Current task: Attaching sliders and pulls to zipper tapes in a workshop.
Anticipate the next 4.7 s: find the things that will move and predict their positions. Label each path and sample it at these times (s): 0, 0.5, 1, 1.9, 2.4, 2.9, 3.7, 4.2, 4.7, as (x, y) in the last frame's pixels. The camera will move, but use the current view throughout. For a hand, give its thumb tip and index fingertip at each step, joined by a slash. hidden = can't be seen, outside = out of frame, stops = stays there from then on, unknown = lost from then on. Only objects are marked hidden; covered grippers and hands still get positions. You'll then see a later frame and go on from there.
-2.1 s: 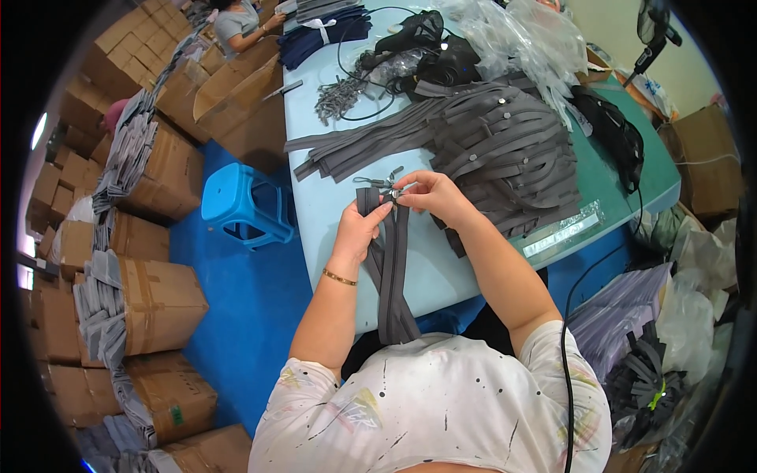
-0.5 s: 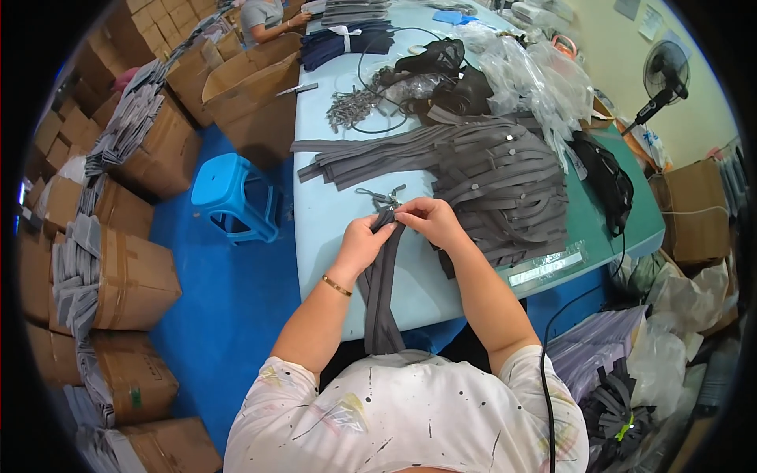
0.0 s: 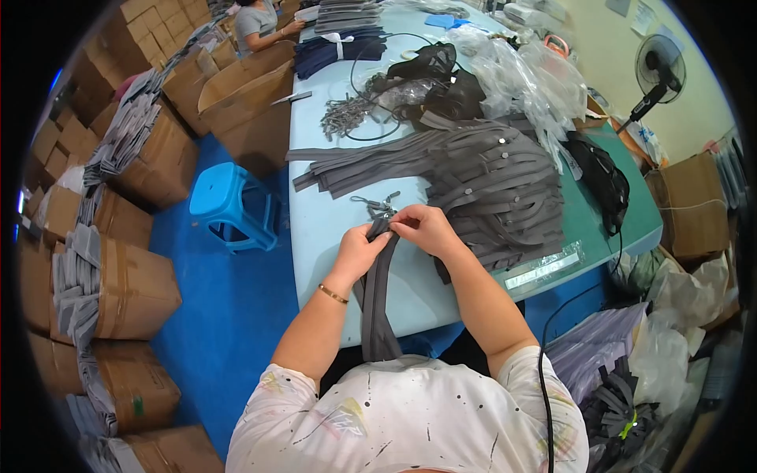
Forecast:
grey zipper tape: (376, 290) (372, 291) (373, 289) (367, 291) (370, 289) (365, 291) (371, 280) (385, 245) (451, 195)
grey zipper tape: (360, 291) (358, 293) (359, 291) (355, 293) (355, 287) (356, 285) (358, 283) (372, 308) (379, 285)
left hand: (387, 235)/(388, 233) (389, 239)/(390, 237) (388, 235)/(387, 232) (386, 237)/(386, 236) (383, 230)/(387, 229) (383, 234)/(384, 233) (388, 232)/(389, 230) (395, 238)/(395, 235) (386, 221)/(402, 219)
right hand: (395, 227)/(395, 222) (400, 236)/(399, 229) (397, 228)/(396, 222) (397, 231)/(397, 225) (392, 226)/(391, 218) (391, 231)/(392, 223) (392, 227)/(395, 222) (434, 183)/(433, 184) (491, 157)/(494, 145)

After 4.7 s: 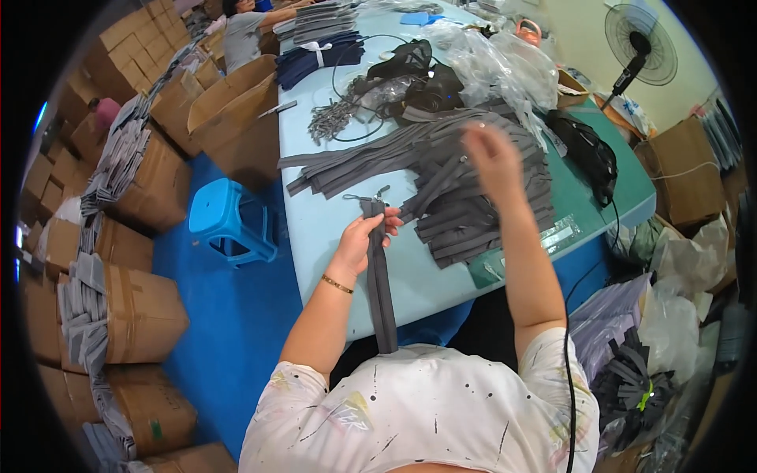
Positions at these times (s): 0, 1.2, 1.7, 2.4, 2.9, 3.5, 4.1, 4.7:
grey zipper tape: (438, 183) (393, 169) (393, 169) (394, 174) (425, 172) (463, 169) (468, 158) (468, 158)
grey zipper tape: (378, 278) (369, 285) (364, 284) (358, 277) (355, 278) (354, 281) (358, 276) (351, 289)
left hand: (378, 215)/(394, 212) (384, 221)/(384, 217) (370, 215)/(371, 210) (352, 206)/(357, 204) (354, 208)/(359, 203) (360, 211)/(365, 206) (357, 210)/(358, 202) (355, 210)/(354, 205)
right hand: (471, 141)/(473, 130) (389, 220)/(391, 208) (377, 214)/(385, 203) (403, 155)/(405, 152) (425, 117)/(419, 112) (506, 160)/(518, 155) (525, 147)/(538, 137) (394, 208)/(393, 206)

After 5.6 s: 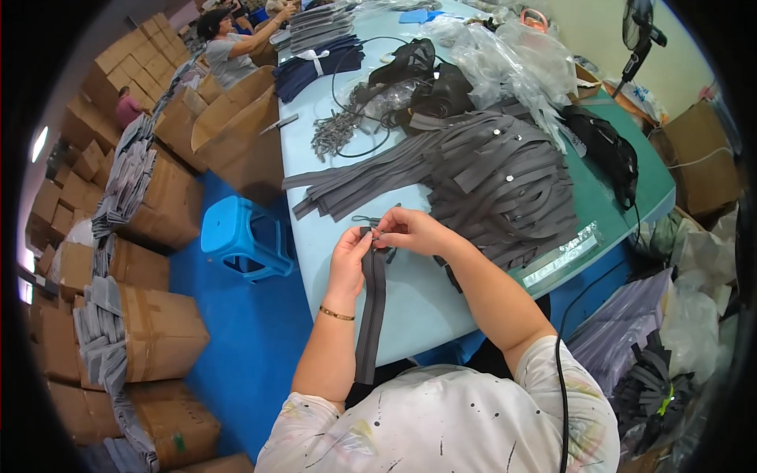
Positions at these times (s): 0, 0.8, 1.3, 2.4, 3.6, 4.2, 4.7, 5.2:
left hand: (368, 234)/(372, 230) (369, 234)/(373, 229) (373, 236)/(376, 232) (372, 238)/(379, 235) (353, 230)/(353, 216) (366, 234)/(369, 222) (376, 239)/(378, 227) (373, 235)/(374, 232)
right hand: (384, 239)/(381, 234) (385, 225)/(376, 220) (387, 220)/(383, 218) (388, 230)/(382, 226) (381, 226)/(376, 218) (383, 236)/(387, 225) (388, 236)/(389, 222) (387, 234)/(377, 224)

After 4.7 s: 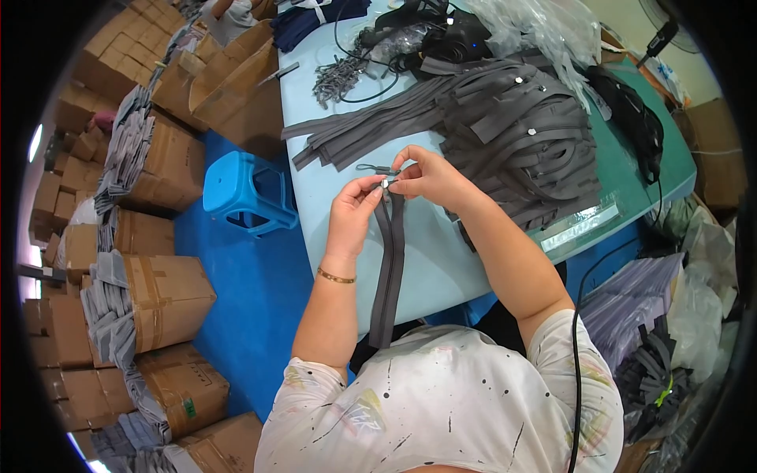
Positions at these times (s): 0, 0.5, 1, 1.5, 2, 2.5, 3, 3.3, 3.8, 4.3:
grey zipper tape: (390, 265) (389, 262) (391, 259) (392, 259) (389, 261) (387, 263) (392, 268) (391, 263) (387, 261) (400, 227)
left hand: (380, 190)/(384, 178) (377, 187)/(379, 183) (379, 186)/(383, 184) (383, 188)/(390, 190) (384, 189)/(391, 189) (387, 190)/(393, 192) (396, 192)/(398, 197) (399, 187)/(394, 200) (389, 191)/(384, 179) (402, 199)/(405, 201)
right hand: (394, 187)/(395, 172) (393, 185)/(382, 175) (394, 182)/(383, 172) (392, 181)/(381, 171) (392, 181)/(382, 174) (391, 182)/(388, 176) (400, 186)/(400, 177) (402, 180)/(402, 171) (399, 185)/(393, 174) (418, 140)/(417, 142)

